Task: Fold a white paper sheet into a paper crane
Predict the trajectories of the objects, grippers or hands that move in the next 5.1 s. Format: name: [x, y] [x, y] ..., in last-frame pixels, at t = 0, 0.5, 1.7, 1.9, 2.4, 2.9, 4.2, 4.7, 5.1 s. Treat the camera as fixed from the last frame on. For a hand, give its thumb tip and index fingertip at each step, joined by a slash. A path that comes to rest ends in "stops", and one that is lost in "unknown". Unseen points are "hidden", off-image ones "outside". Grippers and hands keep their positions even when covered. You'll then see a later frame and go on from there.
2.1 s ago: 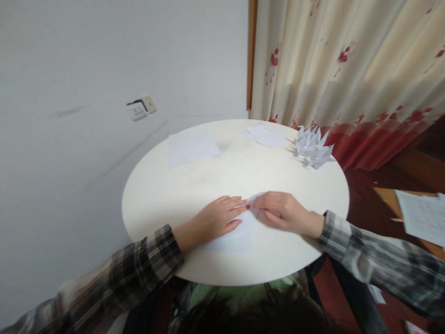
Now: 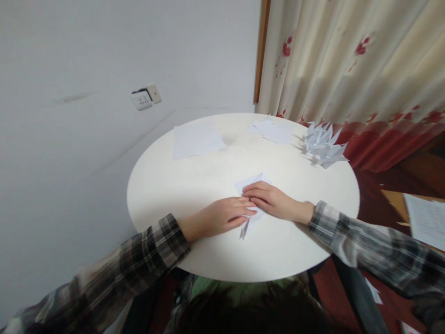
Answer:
partly folded white origami paper: [253, 199] [254, 189] [255, 188] [255, 188] [256, 188] [256, 188] [252, 189] stops
left hand: [247, 221]/[257, 217] [242, 209]/[239, 212] [241, 215]/[239, 217] [241, 216]/[238, 218] [239, 217]/[238, 219] [237, 218]/[236, 220] [244, 228]/[256, 215] stops
right hand: [253, 201]/[243, 197] [254, 192]/[244, 185] [255, 191]/[244, 184] [255, 191]/[244, 185] [256, 190]/[244, 184] [257, 190]/[245, 184] [263, 211]/[251, 196] [268, 223]/[253, 208] unknown

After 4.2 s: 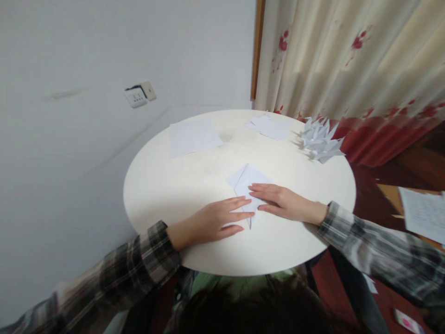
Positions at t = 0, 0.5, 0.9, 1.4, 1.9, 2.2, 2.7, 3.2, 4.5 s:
left hand: [241, 229]/[254, 215] [241, 230]/[253, 216] [241, 232]/[254, 218] [240, 236]/[253, 222] [242, 243]/[256, 224] [241, 242]/[255, 226] [241, 242]/[256, 226] [239, 243]/[254, 231] [242, 244]/[255, 220]
right hand: [261, 211]/[248, 195] [267, 222]/[251, 207] unknown

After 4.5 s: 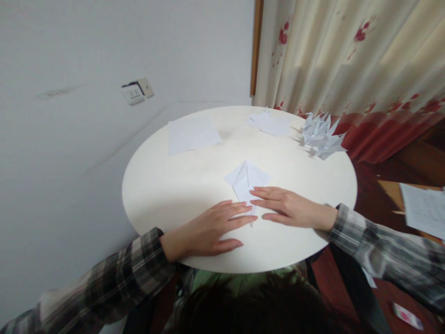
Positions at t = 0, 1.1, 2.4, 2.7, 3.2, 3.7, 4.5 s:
left hand: [242, 246]/[256, 221] [241, 245]/[255, 230] [247, 235]/[257, 212] [252, 215]/[257, 212] [250, 220]/[252, 218] [248, 225]/[255, 222] [240, 226]/[253, 226]
right hand: [266, 220]/[250, 203] [266, 220]/[251, 204] [265, 219]/[250, 202] [265, 207]/[249, 208] [266, 204]/[250, 206] stops

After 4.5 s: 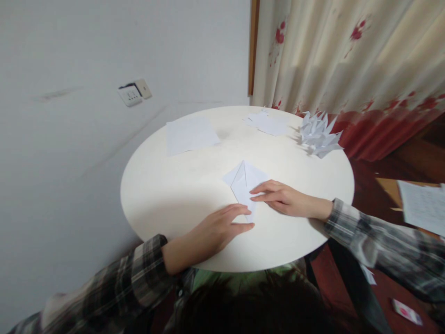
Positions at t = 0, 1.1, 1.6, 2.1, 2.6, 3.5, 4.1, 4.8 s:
left hand: [240, 228]/[253, 228] [241, 232]/[246, 224] [242, 232]/[247, 225] [243, 232]/[247, 225] [241, 231]/[247, 224] [243, 229]/[257, 224] [250, 213]/[255, 203] [246, 207]/[254, 197]
right hand: [267, 202]/[250, 202] [253, 226]/[250, 212] [253, 228]/[253, 214] [252, 230]/[253, 216] [253, 229]/[254, 216] [271, 219]/[255, 210] [272, 209]/[258, 199] [271, 206]/[260, 195]

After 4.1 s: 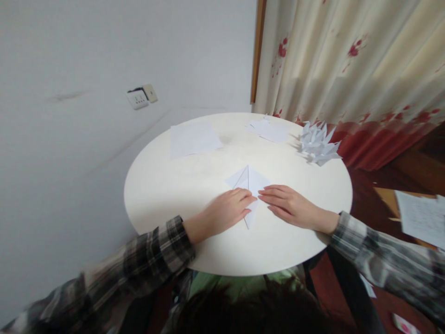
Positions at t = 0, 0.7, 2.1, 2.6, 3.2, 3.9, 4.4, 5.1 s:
partly folded white origami paper: [249, 188] [249, 190] [250, 192] [251, 190] [252, 190] [252, 191] [252, 190] [259, 196]
left hand: [250, 212]/[255, 203] [246, 206]/[254, 198] [237, 210]/[259, 206] [247, 208]/[259, 206] [242, 206]/[252, 208] [217, 220]/[232, 220] [213, 223]/[227, 223] [245, 213]/[252, 201]

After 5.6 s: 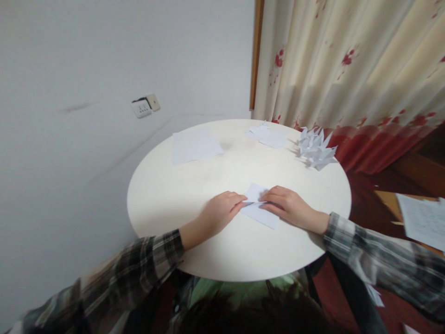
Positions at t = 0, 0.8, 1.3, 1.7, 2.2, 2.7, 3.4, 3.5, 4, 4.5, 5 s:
left hand: [245, 204]/[247, 202] [239, 222]/[247, 200] [216, 232]/[227, 209] [210, 221]/[217, 216] [230, 210]/[224, 202] [222, 222]/[222, 211] [215, 224]/[220, 216] [214, 225]/[219, 217] [214, 228]/[231, 220] [209, 234]/[223, 227] [235, 226]/[242, 208]
right hand: [265, 208]/[260, 205] [268, 197]/[256, 196] [287, 199]/[274, 198] [287, 198]/[275, 196] [286, 204]/[272, 202] [286, 202]/[272, 199] [285, 199]/[272, 196] [285, 200]/[272, 197] [284, 199]/[271, 197] [285, 198]/[272, 196] [281, 203]/[270, 198]

